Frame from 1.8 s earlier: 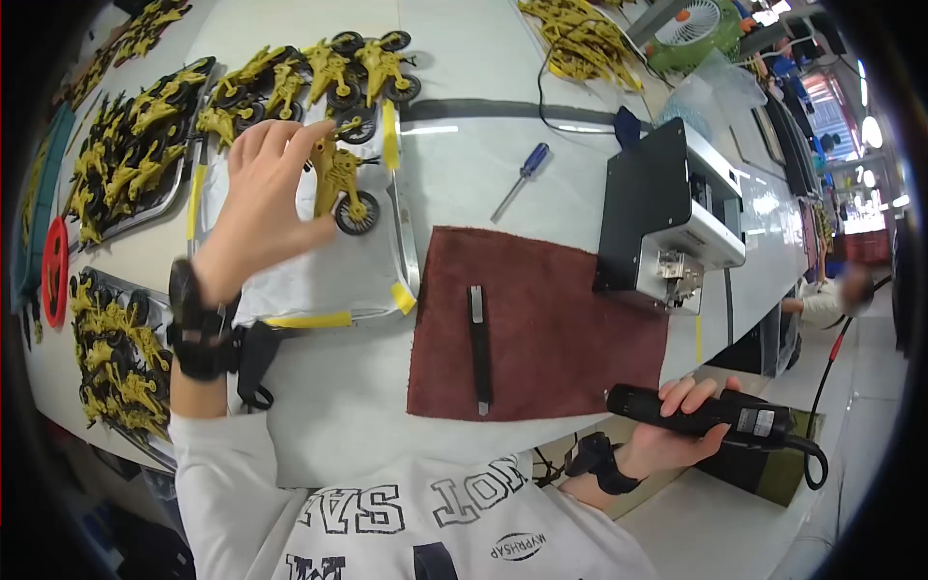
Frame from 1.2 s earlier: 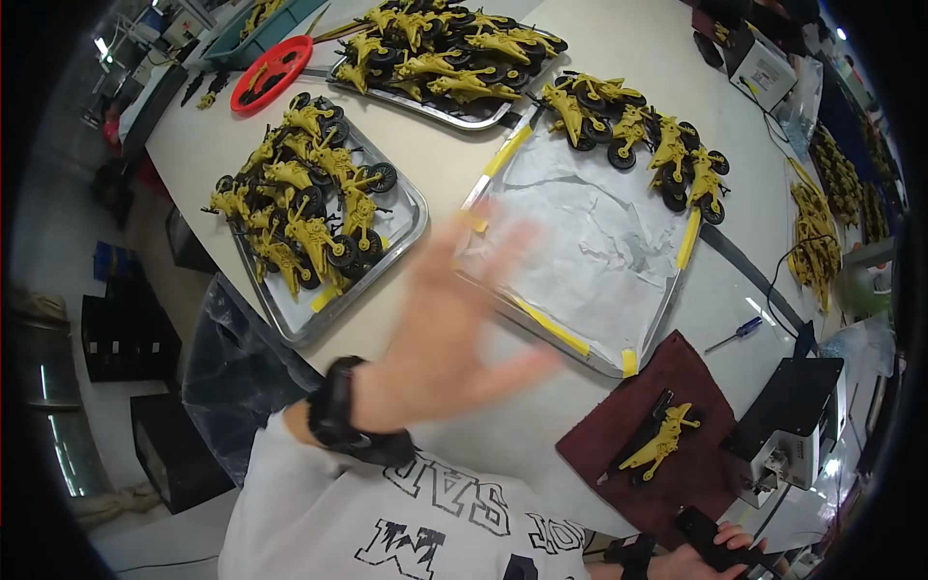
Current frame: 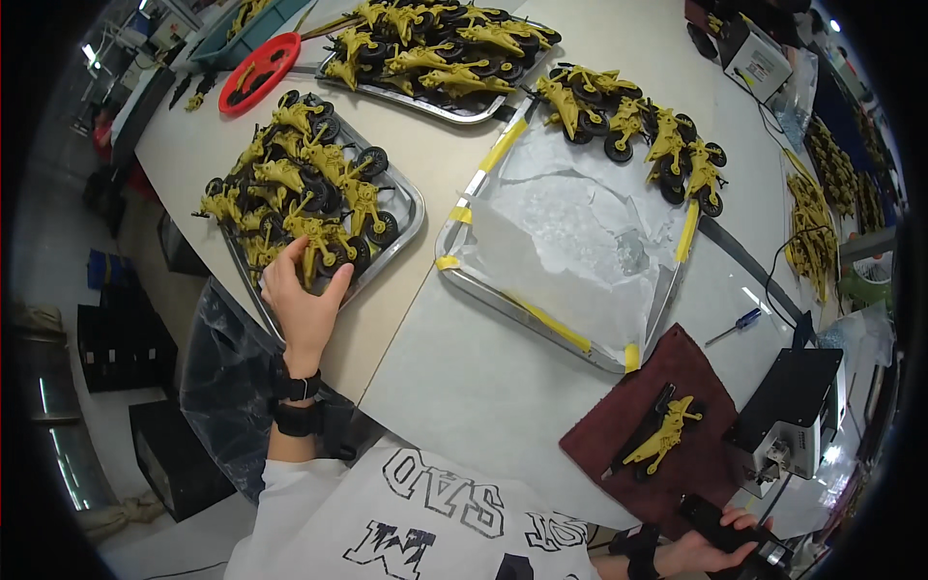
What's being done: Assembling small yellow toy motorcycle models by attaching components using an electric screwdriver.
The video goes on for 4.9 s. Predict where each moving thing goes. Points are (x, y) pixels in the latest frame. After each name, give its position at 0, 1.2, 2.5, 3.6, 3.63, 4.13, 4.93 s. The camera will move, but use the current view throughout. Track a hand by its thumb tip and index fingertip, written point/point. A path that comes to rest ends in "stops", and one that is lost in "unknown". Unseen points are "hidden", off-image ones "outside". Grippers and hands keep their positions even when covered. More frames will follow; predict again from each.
black electric screwdriver: (732, 534) (738, 525) (737, 530) (814, 520) (815, 519) (772, 497) (770, 483)
yellow toy motorcycle: (320, 241) (321, 273) (316, 276) hidden hidden hidden hidden
left hand: (342, 269)/(305, 241) (312, 315)/(278, 258) (307, 321)/(296, 257) (625, 466)/(678, 416) stops
right hand: (756, 546)/(746, 526) (766, 536)/(749, 516) (761, 534)/(775, 503) unknown

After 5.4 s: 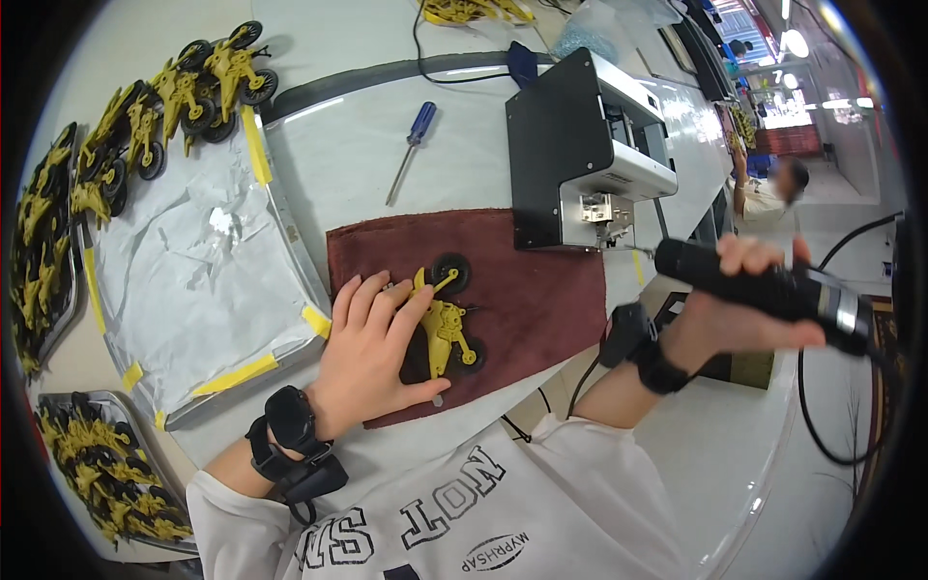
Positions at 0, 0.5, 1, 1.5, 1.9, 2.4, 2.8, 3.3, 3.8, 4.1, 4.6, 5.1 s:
black electric screwdriver: (761, 290) (689, 336) (623, 267) (620, 270) (600, 260) (599, 258) (599, 265) (752, 259) (642, 388) (617, 359) (604, 343) (552, 541)
yellow toy motorcycle: (442, 322) (444, 320) (450, 322) (455, 324) (461, 327) (461, 329) (461, 328) (444, 326) (448, 324) (450, 322) (446, 323) (442, 320)
left hand: (439, 381)/(431, 292) (442, 378)/(432, 290) (440, 379)/(436, 292) (441, 377)/(438, 292) (440, 375)/(440, 286) (438, 384)/(449, 283) stops
right hand: (819, 372)/(797, 238) (753, 408)/(718, 269) (718, 362)/(628, 172) (712, 373)/(631, 176) (714, 354)/(615, 172) (710, 349)/(605, 170) (677, 379)/(588, 204) (817, 323)/(776, 206) (696, 484)/(678, 329) (678, 459)/(624, 286) (669, 445)/(619, 286) outside

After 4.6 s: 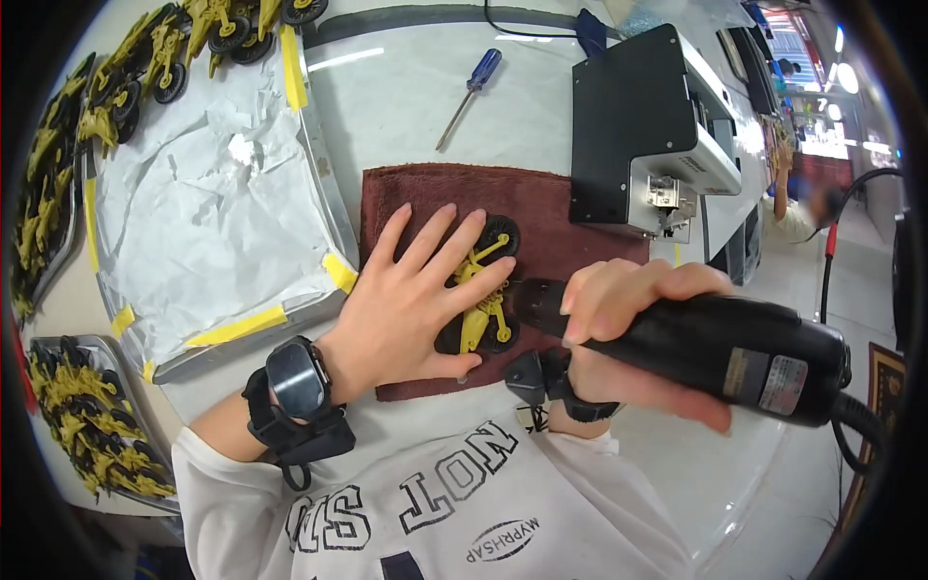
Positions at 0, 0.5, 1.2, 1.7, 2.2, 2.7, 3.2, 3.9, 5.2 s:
black electric screwdriver: (682, 341) (600, 559) (604, 554) (799, 269) (669, 445) (640, 440) (625, 452) (729, 394) (655, 410)
yellow toy motorcycle: (481, 291) (484, 291) (484, 289) (484, 289) (483, 290) (482, 292) (480, 288) (485, 289) (507, 291)

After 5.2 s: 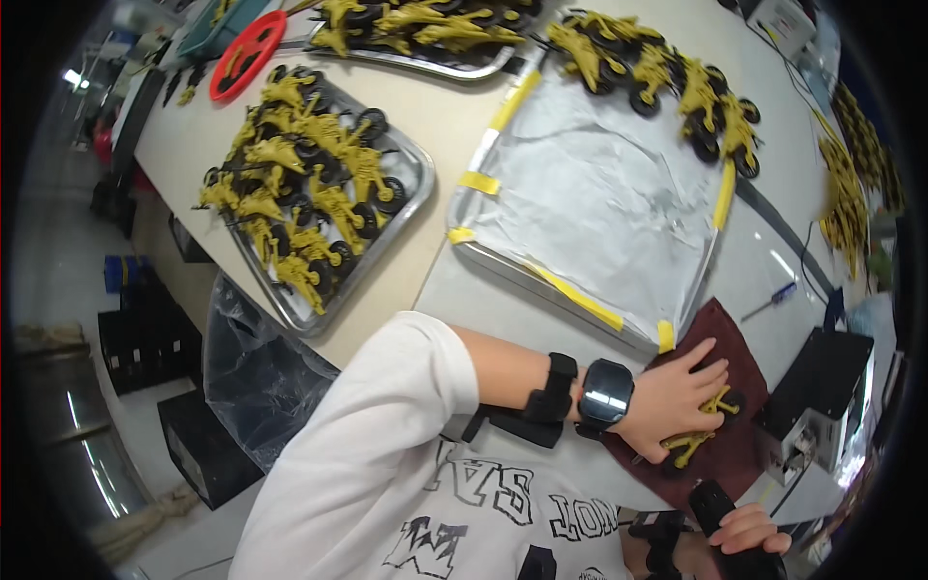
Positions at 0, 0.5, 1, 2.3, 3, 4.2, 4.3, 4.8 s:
black electric screwdriver: (737, 539) outside outside outside (741, 578) (783, 524) (785, 519) (787, 503)
yellow toy motorcycle: (699, 425) (600, 306) hidden hidden hidden hidden hidden hidden
yellow toy motorcycle: (580, 51) (580, 51) (580, 51) (673, 446) (691, 415) stops
left hand: (661, 449)/(715, 417) (569, 352)/(620, 271) (496, 116)/outside (625, 465)/(719, 429) (646, 448)/(716, 406) (647, 451)/(701, 418) (646, 452)/(702, 415) unknown

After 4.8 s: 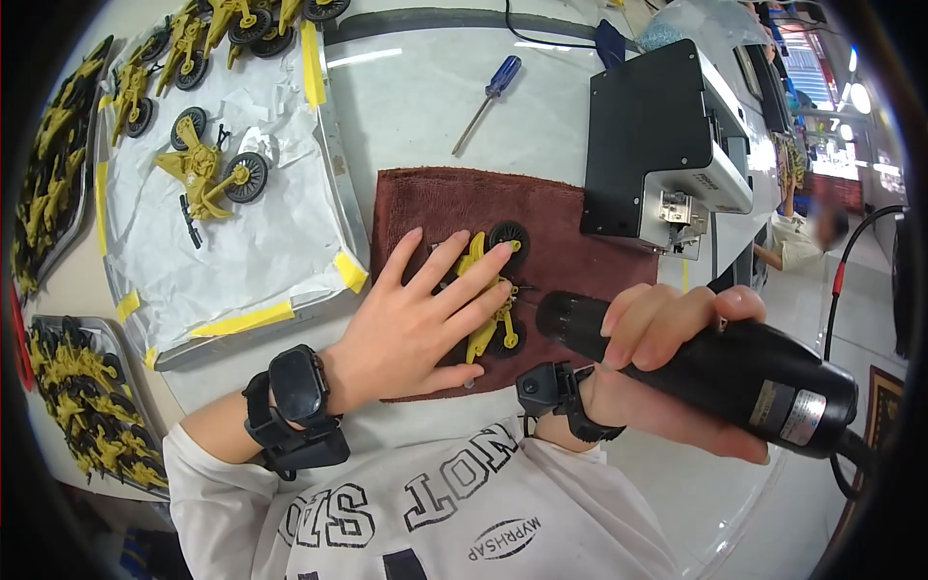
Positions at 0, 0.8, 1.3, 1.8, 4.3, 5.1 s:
black electric screwdriver: (699, 362) (688, 361) (799, 339) (729, 420) (715, 243) (797, 281)
right hand: (748, 487)/(742, 284) (669, 499)/(701, 289) (833, 437)/(844, 299) (768, 524)/(794, 374) (777, 362)/(693, 170) (855, 351)/(819, 231)

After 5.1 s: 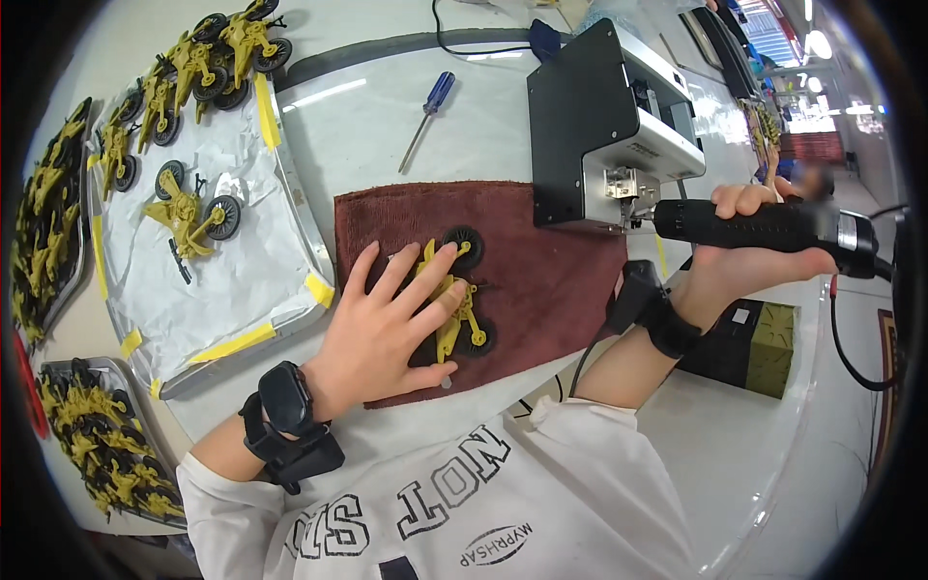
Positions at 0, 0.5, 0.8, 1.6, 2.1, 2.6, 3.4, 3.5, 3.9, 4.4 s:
black electric screwdriver: (761, 228) (625, 430) (591, 424) (763, 213) (779, 248) (672, 418) (631, 397) (625, 395) (654, 357) (668, 290)
yellow toy motorcycle: (451, 297) (453, 297) (450, 299) hidden hidden (452, 297) (454, 299) (452, 296) (483, 301) (108, 477)
right hand: (840, 284)/(776, 172) (676, 512)/(631, 376) (611, 531)/(538, 382) (836, 267)/(768, 165) (837, 329)/(799, 192) (704, 508)/(702, 378) (655, 497)/(618, 355) (652, 495)/(608, 357) (746, 388)/(711, 310) (756, 310)/(727, 252)

